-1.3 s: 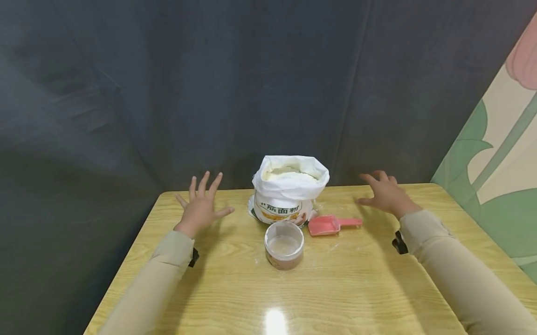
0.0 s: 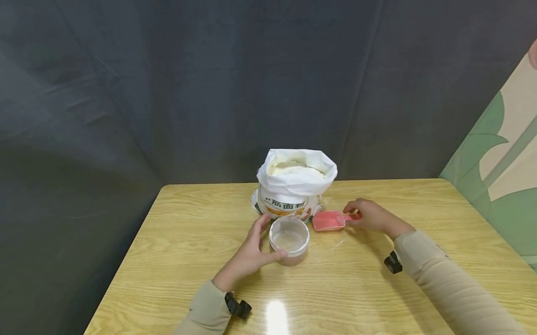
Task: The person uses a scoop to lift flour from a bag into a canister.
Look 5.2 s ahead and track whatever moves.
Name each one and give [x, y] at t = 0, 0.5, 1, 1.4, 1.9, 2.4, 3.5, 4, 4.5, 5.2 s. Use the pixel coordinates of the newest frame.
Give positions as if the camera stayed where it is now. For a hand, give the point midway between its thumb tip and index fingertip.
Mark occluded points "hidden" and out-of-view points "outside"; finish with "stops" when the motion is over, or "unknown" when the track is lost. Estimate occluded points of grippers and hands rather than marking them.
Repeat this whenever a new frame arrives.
pink plastic scoop: [336, 221] [335, 220] [334, 222] [336, 222] [336, 218] [330, 218] [335, 215] [343, 207] [351, 199] [356, 174]
right hand: [350, 220] [350, 222] [349, 224] [352, 225] [350, 215] [344, 206] [355, 203] [366, 194] [377, 186] [389, 165]

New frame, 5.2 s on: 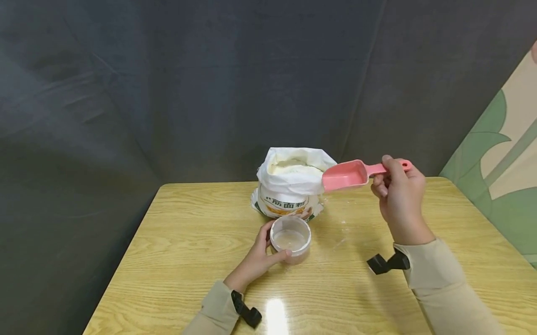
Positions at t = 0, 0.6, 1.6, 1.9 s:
pink plastic scoop: [358, 173] [347, 159] [325, 159] [314, 159]
right hand: [391, 164] [377, 147] [346, 147] [334, 148]

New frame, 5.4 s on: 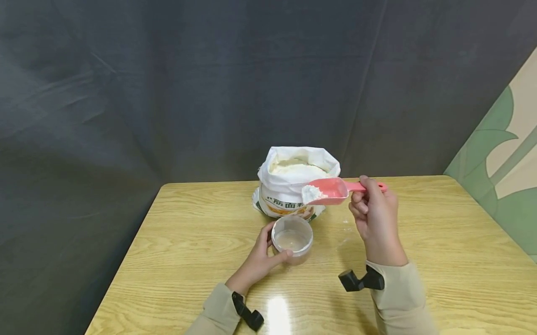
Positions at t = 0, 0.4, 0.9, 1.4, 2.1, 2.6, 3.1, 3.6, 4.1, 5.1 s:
pink plastic scoop: [338, 190] [332, 201] [321, 208] [313, 216] [308, 220] [308, 221] [309, 221] [317, 216] [327, 214] [346, 176]
right hand: [369, 184] [362, 193] [346, 197] [332, 203] [325, 209] [322, 209] [325, 209] [338, 203] [350, 200] [375, 162]

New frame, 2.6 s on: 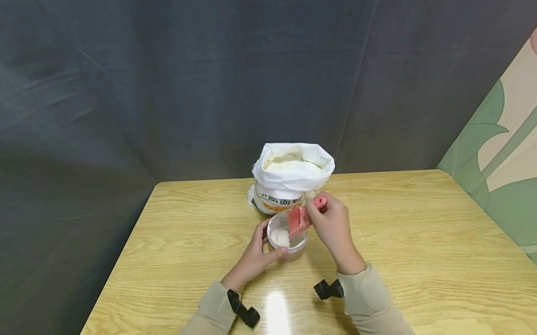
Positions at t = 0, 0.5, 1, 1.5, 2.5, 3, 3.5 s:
pink plastic scoop: [303, 218] [304, 217] [312, 213] [322, 210] [340, 172] [341, 150] [324, 152]
right hand: [316, 206] [320, 205] [332, 200] [345, 196] [368, 158] [367, 136] [343, 139]

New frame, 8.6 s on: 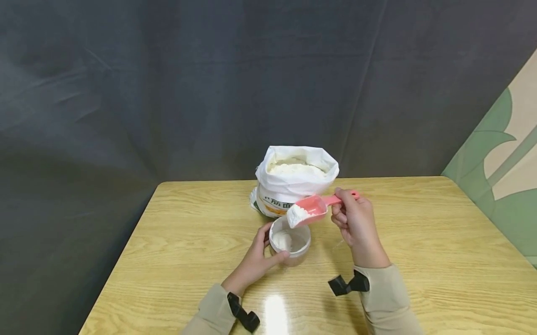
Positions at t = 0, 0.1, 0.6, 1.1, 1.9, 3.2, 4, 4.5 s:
pink plastic scoop: [318, 207] [317, 209] [313, 216] [310, 220] [308, 224] [306, 225] [312, 220] [318, 216]
right hand: [344, 196] [343, 197] [334, 201] [329, 204] [321, 208] [320, 211] [330, 205] [340, 200]

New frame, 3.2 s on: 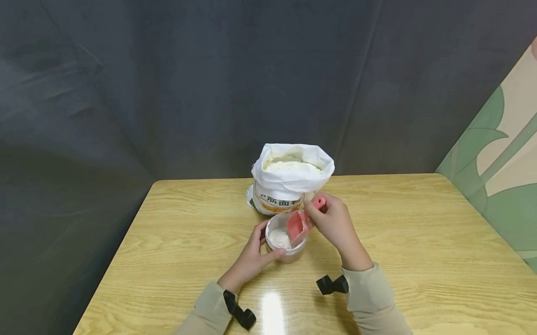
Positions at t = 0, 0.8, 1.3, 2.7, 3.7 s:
pink plastic scoop: [302, 222] [308, 218] [314, 214] [337, 151] [308, 159]
right hand: [316, 209] [326, 202] [336, 197] [364, 138] [321, 150]

